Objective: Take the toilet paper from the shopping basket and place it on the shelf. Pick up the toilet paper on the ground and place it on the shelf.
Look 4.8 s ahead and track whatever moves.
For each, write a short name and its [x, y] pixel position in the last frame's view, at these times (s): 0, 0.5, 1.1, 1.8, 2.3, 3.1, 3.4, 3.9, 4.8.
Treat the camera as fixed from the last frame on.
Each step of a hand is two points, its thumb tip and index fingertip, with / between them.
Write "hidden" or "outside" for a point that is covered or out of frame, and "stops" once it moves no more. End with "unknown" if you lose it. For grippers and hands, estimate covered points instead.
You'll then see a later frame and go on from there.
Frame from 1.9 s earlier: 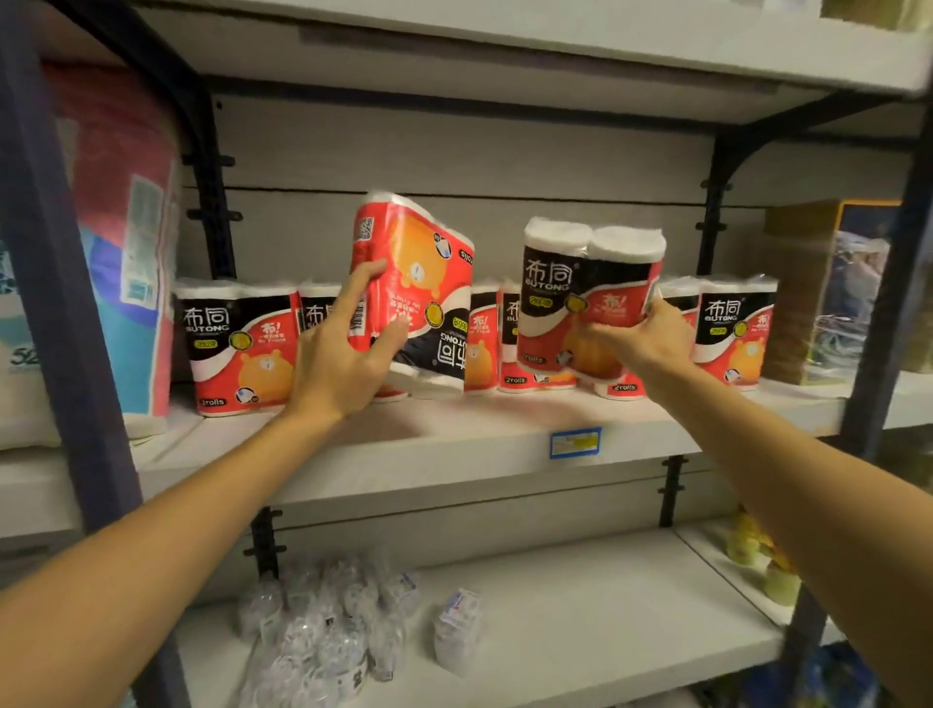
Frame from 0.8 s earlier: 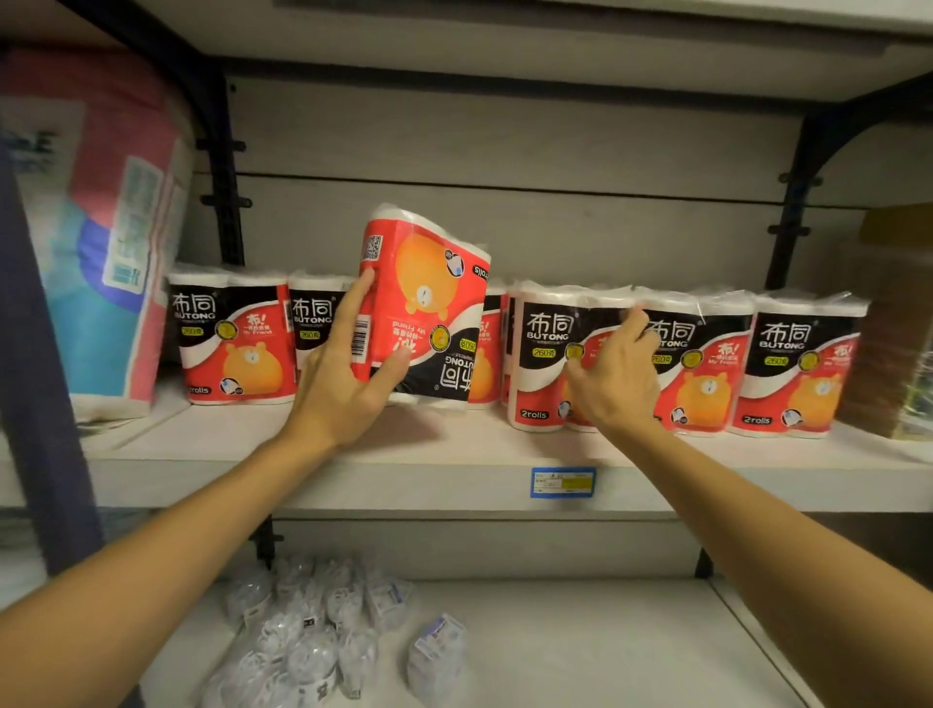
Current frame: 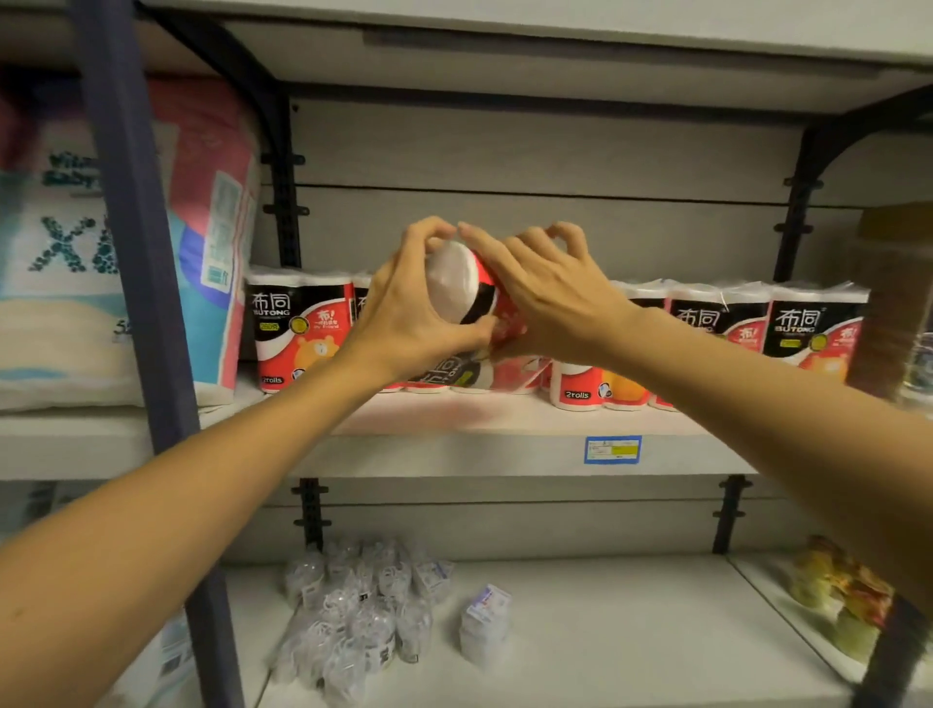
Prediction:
red and black toilet paper two-pack: [474, 309] [472, 321] [493, 344] [506, 343] [502, 342] [504, 334] stops
left hand: [493, 324]/[450, 230] [451, 291]/[411, 232] [397, 331]/[394, 310] [407, 352]/[408, 333] [401, 384]/[402, 363] [379, 576]/[372, 581] outside outside outside
right hand: [487, 360]/[473, 225] [469, 310]/[487, 245] [487, 346]/[505, 285] [515, 338]/[522, 285] [503, 346]/[513, 271] [478, 522]/[492, 524] [406, 652]/[422, 648] outside outside

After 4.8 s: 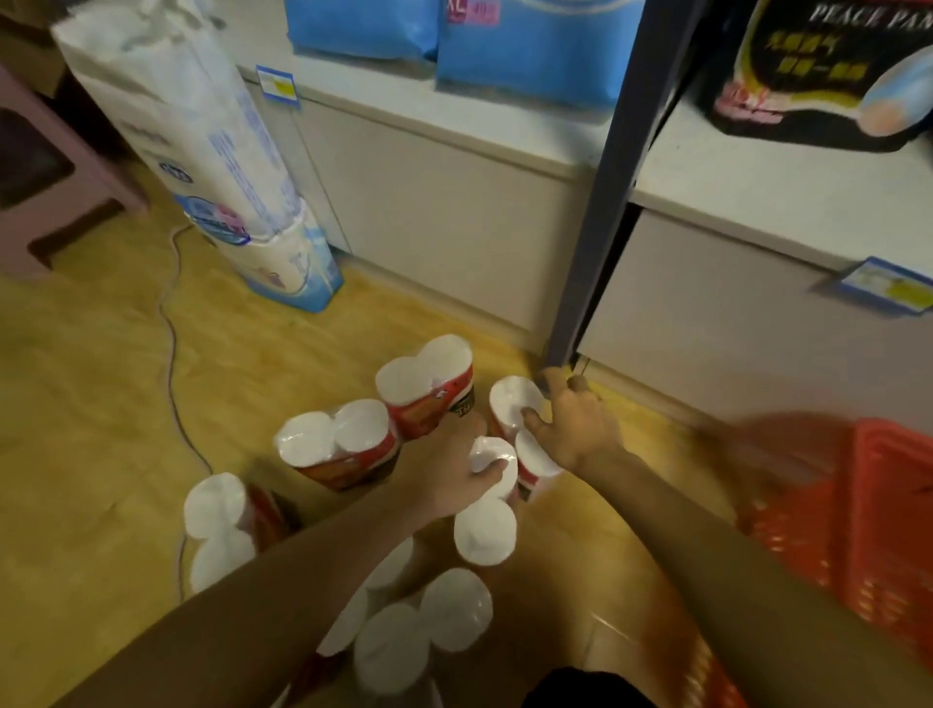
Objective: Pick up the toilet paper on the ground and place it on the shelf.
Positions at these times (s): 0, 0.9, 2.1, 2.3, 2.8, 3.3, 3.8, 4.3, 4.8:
red and black toilet paper two-pack: [525, 432] [567, 401] hidden hidden hidden hidden hidden hidden hidden
red and black toilet paper two-pack: [487, 501] [448, 465] hidden hidden hidden hidden hidden hidden hidden
left hand: [512, 455]/[491, 427] [499, 442]/[488, 395] unknown
right hand: [521, 407]/[539, 378] [522, 383]/[530, 336] unknown

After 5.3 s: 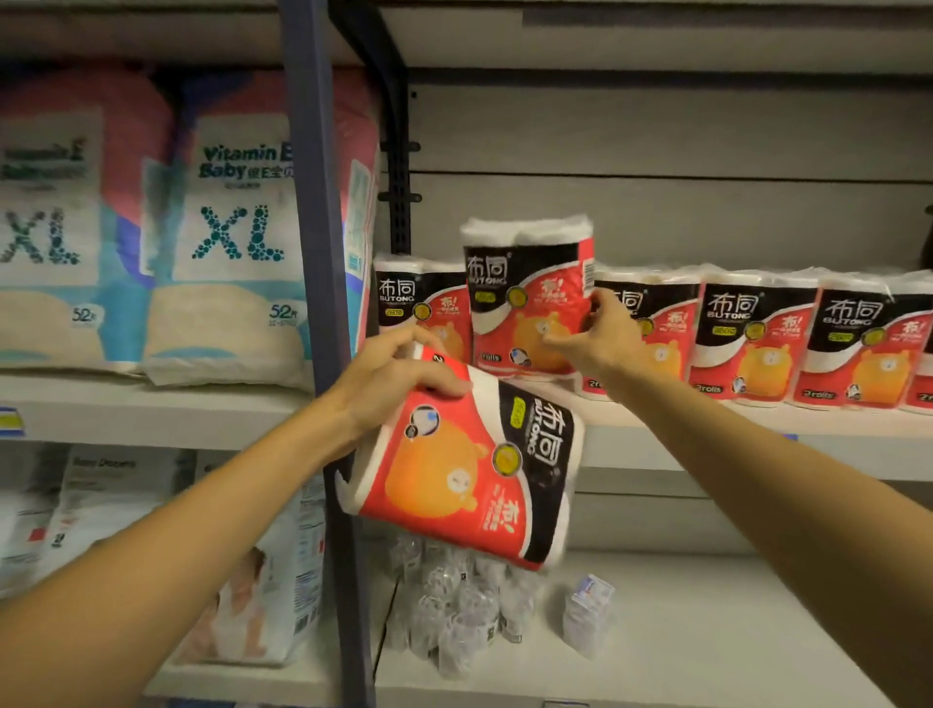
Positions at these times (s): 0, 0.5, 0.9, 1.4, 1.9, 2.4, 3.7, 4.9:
red and black toilet paper two-pack: [529, 296] [526, 328] [525, 326] [534, 343] stops
red and black toilet paper two-pack: [466, 458] [460, 460] [468, 461] [505, 381] [568, 317] [458, 293] [417, 327] [417, 327]
left hand: [465, 391]/[448, 361] [466, 394]/[448, 366] [475, 399]/[457, 371] [471, 324]/[438, 308] [516, 327]/[481, 312] [477, 364]/[466, 368] [420, 353]/[407, 356] outside
right hand: [531, 336]/[569, 302] [546, 364]/[582, 275] [541, 359]/[531, 292] [567, 291]/[562, 313] [584, 322]/[589, 241] [473, 300]/[489, 215] [426, 318]/[420, 265] outside

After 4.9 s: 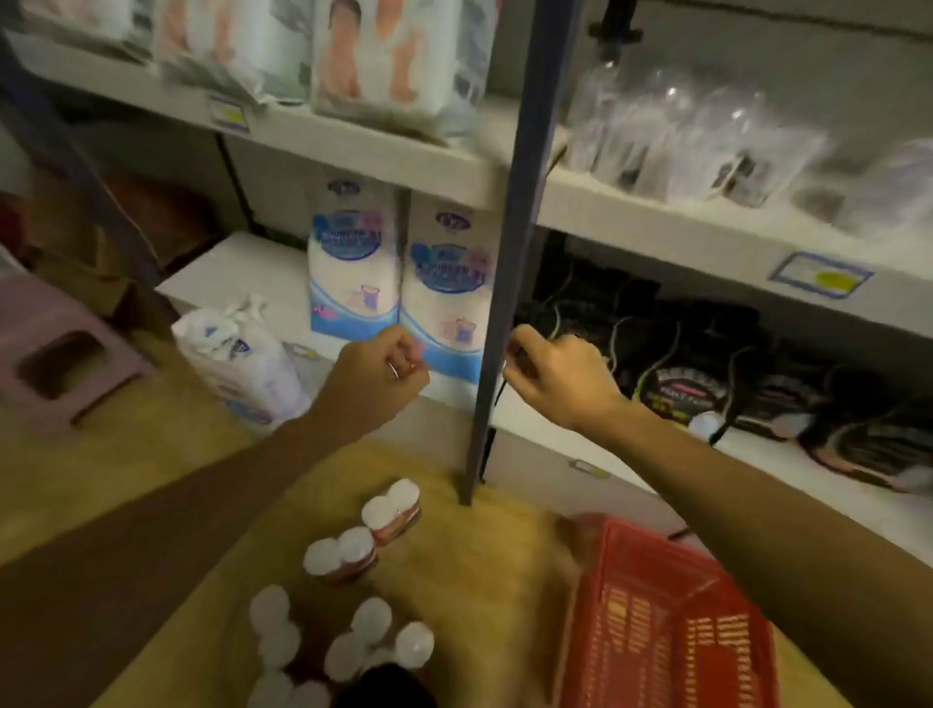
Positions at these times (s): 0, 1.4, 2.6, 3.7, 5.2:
red and black toilet paper two-pack: [392, 511] [386, 513] [403, 215] hidden hidden
red and black toilet paper two-pack: [341, 556] [333, 552] [163, 163] hidden hidden
left hand: [422, 369]/[409, 367] [373, 553]/[367, 514] [325, 242]/[333, 219] unknown
right hand: [503, 360]/[513, 348] [381, 530]/[363, 507] [358, 250]/[382, 189] unknown

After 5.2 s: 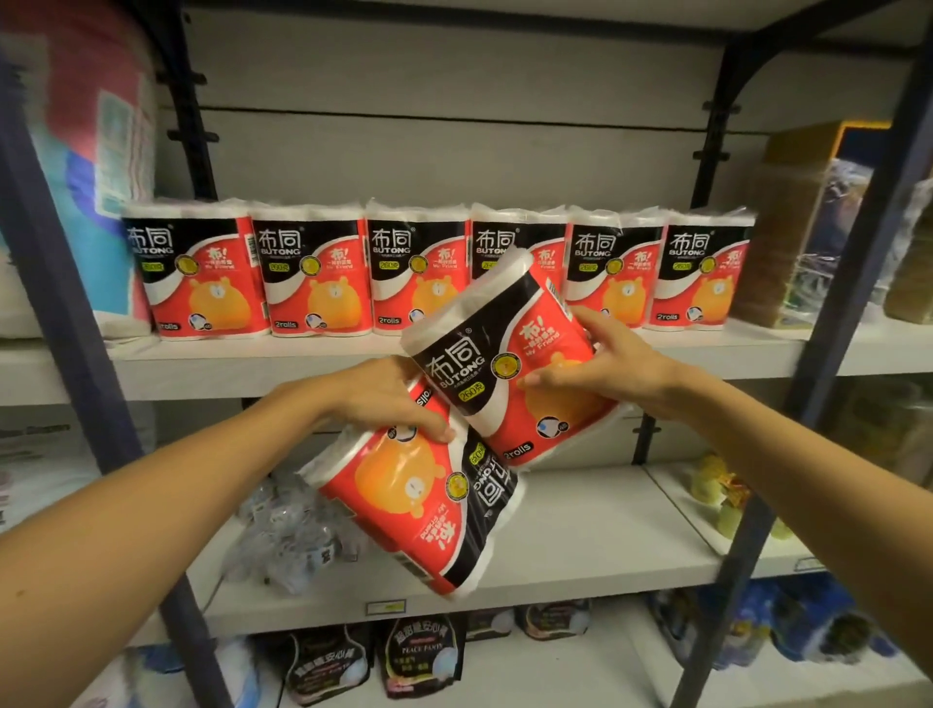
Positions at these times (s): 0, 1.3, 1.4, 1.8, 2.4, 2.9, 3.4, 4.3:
red and black toilet paper two-pack: [513, 361] [707, 283] [706, 283] [711, 281] stops
red and black toilet paper two-pack: [420, 493] [613, 301] [615, 300] [630, 281] [639, 222] [633, 272] [637, 271] [567, 284]
left hand: [454, 436]/[453, 386] [568, 265]/[510, 262] [566, 265]/[512, 260] [579, 251]/[534, 241] [576, 231]/[545, 218] [522, 264]/[503, 256] [537, 299]/[522, 287] [252, 387]/[240, 373]
right hand: [530, 377]/[532, 323] [732, 287]/[740, 279] [732, 286]/[740, 278] [727, 228]/[767, 202] [627, 245]/[649, 159] [630, 279]/[617, 209] [602, 305]/[616, 207] [294, 348]/[308, 345]

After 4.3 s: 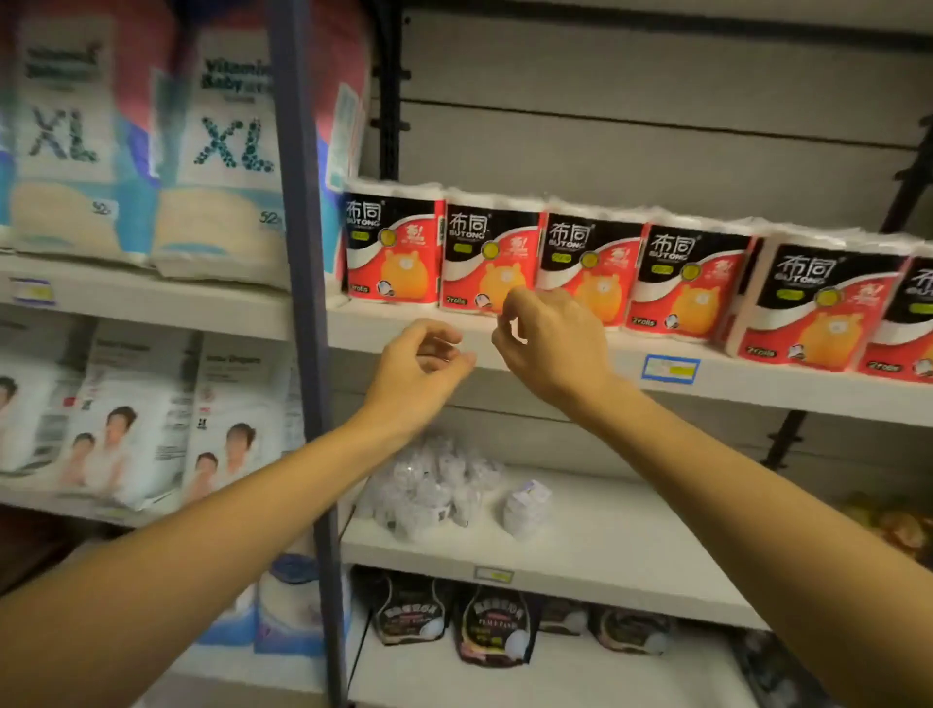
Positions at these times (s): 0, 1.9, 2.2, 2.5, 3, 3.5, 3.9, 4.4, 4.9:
red and black toilet paper two-pack: hidden hidden outside outside outside outside [194, 589] [342, 426] [557, 326]
toilet paper two-pack with white back: hidden hidden outside outside outside outside outside [208, 584] [429, 514]

